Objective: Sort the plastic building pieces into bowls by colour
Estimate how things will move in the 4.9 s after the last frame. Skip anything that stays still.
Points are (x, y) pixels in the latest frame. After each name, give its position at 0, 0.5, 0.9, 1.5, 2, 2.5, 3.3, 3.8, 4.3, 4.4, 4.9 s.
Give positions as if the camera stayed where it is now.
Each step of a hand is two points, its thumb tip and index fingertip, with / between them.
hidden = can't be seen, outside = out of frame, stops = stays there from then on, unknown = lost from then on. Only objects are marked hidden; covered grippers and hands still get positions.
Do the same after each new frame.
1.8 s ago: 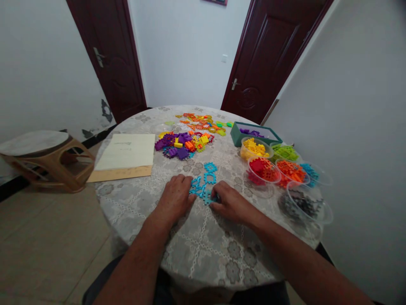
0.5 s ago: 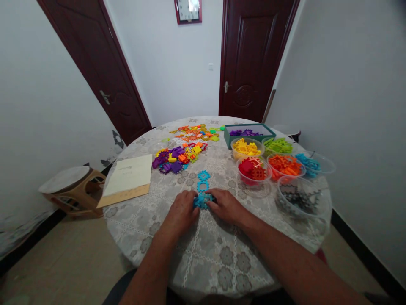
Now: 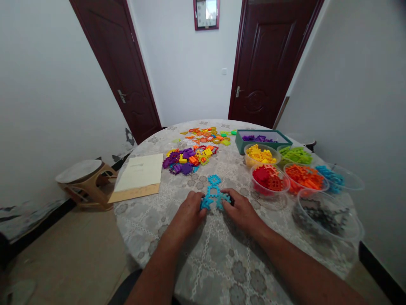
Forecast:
bunch of blue building pieces: (214, 201) (212, 203) (211, 205) (214, 205) (208, 205) (191, 198) (195, 198) (182, 196) (190, 196) (190, 193) (195, 186)
blue open frame piece: (213, 191) (213, 191) (213, 191) (213, 191) (213, 191) (215, 196) (196, 190) hidden hidden hidden hidden
blue gear piece: (214, 180) (214, 180) (214, 180) (214, 180) (214, 180) (214, 180) (214, 180) (213, 180) (195, 194) hidden hidden
left hand: (204, 211)/(207, 200) (212, 212)/(213, 197) (214, 214)/(215, 200) (217, 215)/(217, 195) (207, 198)/(205, 195) (191, 187)/(190, 186) (196, 192)/(193, 184) (182, 186)/(180, 185) (191, 189)/(190, 183) (193, 191)/(191, 181) (197, 186)/(195, 177)
right hand: (224, 202)/(219, 194) (218, 200)/(213, 195) (216, 204)/(212, 195) (214, 206)/(213, 195) (218, 202)/(216, 190) (220, 202)/(217, 201) (219, 195)/(217, 185) (211, 183)/(212, 176) (193, 206)/(189, 188) (192, 206)/(188, 185) (196, 190)/(198, 175)

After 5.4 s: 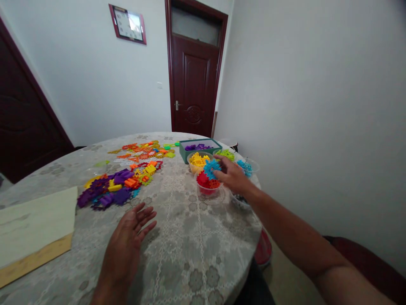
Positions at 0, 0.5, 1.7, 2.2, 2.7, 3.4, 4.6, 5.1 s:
bunch of blue building pieces: (212, 169) (251, 167) (251, 171) stops
orange ribbed block: hidden hidden hidden hidden hidden (150, 218) (164, 234) (164, 234)
lime green square frame: hidden hidden hidden hidden hidden (168, 218) (185, 235) (185, 235)
left hand: (140, 211)/(145, 206) (146, 210)/(152, 207) (147, 224)/(151, 218) (131, 252)/(132, 236) (136, 268)/(144, 244) (112, 256)/(114, 239) (144, 232)/(149, 213) (141, 238)/(146, 222)
right hand: (215, 173)/(212, 158) (259, 166)/(253, 165) (154, 197)/(151, 188) (142, 161)/(145, 163) (135, 175)/(141, 172) (145, 198)/(155, 194) (177, 206)/(170, 206) (187, 215)/(177, 214)

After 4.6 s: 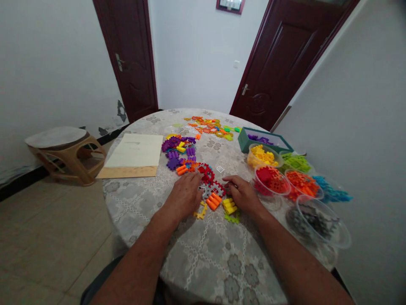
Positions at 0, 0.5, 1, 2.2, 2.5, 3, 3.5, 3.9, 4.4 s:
yellow ribbed block: (230, 206) (230, 205) (230, 202) (256, 158) hidden hidden hidden hidden hidden
orange ribbed block: (214, 202) (214, 202) (215, 199) (203, 182) (197, 177) (186, 177) (184, 175) (196, 187) (197, 185)
gray square piece: (218, 189) (218, 189) (218, 189) (218, 189) (218, 189) (215, 191) (221, 188) (285, 180) (330, 209)
left hand: (200, 190)/(206, 177) (196, 193)/(202, 183) (214, 205)/(218, 190) (202, 188)/(206, 170) (194, 186)/(198, 168) (184, 186)/(189, 171) (187, 178)/(188, 168) (202, 189)/(198, 182) (198, 186)/(197, 184)
right hand: (229, 185)/(222, 181) (237, 198)/(227, 191) (232, 203)/(233, 200) (258, 161)/(254, 158) (266, 152)/(262, 146) (215, 195)/(214, 185) (218, 188)/(218, 185) (289, 182)/(285, 175) (334, 209)/(328, 199)

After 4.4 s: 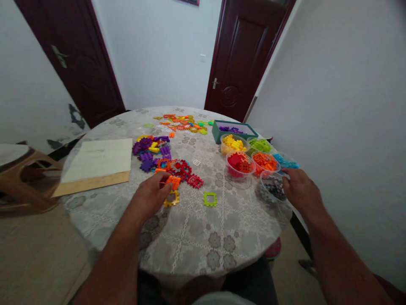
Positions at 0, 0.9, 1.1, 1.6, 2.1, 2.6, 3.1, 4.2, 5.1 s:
orange ribbed block: (173, 182) (187, 195) stops
lime green square frame: (210, 199) (211, 204) (205, 188) (186, 182) (188, 181) (189, 180) (190, 175) (254, 141) hidden
gray lattice piece: (169, 183) (169, 183) (169, 183) (169, 183) (171, 182) (172, 178) (174, 174) (171, 176) (176, 179)
left hand: (172, 183)/(172, 181) (179, 191)/(185, 189) (162, 198)/(167, 190) (167, 207)/(166, 197) (168, 193)/(166, 181) (168, 179)/(168, 181) (166, 176)/(167, 175) (166, 178)/(167, 177) (175, 182)/(174, 185)
right hand: (283, 177)/(279, 171) (210, 209)/(208, 200) (203, 196)/(202, 186) (186, 191)/(182, 177) (187, 188)/(184, 175) (186, 189)/(183, 175) (189, 184)/(184, 168) (249, 136)/(254, 135) (180, 182)/(176, 180)

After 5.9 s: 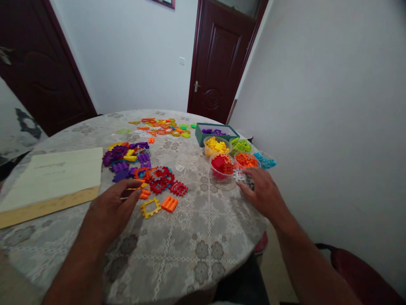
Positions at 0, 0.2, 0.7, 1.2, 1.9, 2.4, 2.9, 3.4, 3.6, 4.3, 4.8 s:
gray lattice piece: (242, 177) (258, 178) hidden hidden hidden hidden hidden hidden hidden hidden hidden
red lattice piece: (179, 189) (179, 189) (179, 189) (179, 189) (166, 190) (158, 195) (156, 196) (139, 194) (151, 198) (147, 196) (127, 191)
left hand: (140, 191)/(140, 187) (122, 189)/(122, 187) (118, 197)/(120, 191) (117, 199)/(121, 193) (163, 195)/(166, 191) (160, 193)/(160, 187) (162, 194)/(160, 187) (145, 195)/(141, 184) (154, 195)/(150, 186) (144, 193)/(143, 182) (127, 191)/(124, 179)
right hand: (240, 183)/(240, 173) (256, 182)/(257, 173) (209, 191)/(203, 185) (176, 197)/(176, 185) (163, 199)/(167, 195) (171, 184)/(174, 181) (170, 187)/(165, 180) (174, 191)/(169, 189) (175, 186)/(171, 185) (167, 197)/(159, 190) (161, 202)/(161, 196)

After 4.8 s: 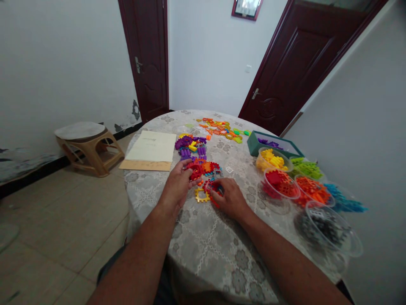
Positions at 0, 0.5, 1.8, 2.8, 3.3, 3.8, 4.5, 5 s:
red lattice piece: (193, 171) (198, 175) (189, 172) (195, 176) (190, 173) (189, 174) (195, 177) (184, 173)
red open gear piece: (211, 186) (222, 178) hidden hidden hidden hidden hidden hidden
red gear piece: (214, 168) (214, 168) (216, 167) (197, 171) (190, 169) (190, 170) hidden hidden
orange gear piece: (207, 167) (207, 167) (207, 167) (209, 169) (210, 170) (216, 167) (200, 174) (188, 169)
left hand: (195, 171)/(193, 161) (203, 174)/(199, 165) (188, 168)/(187, 160) (196, 174)/(195, 162) (189, 172)/(187, 159) (188, 172)/(186, 160) (198, 176)/(195, 162) (185, 167)/(182, 159)
right hand: (212, 191)/(212, 186) (223, 184)/(223, 180) (219, 173)/(217, 164) (204, 181)/(197, 166) (213, 175)/(210, 171) (219, 167)/(218, 160) (208, 171)/(205, 161) (209, 180)/(208, 179)

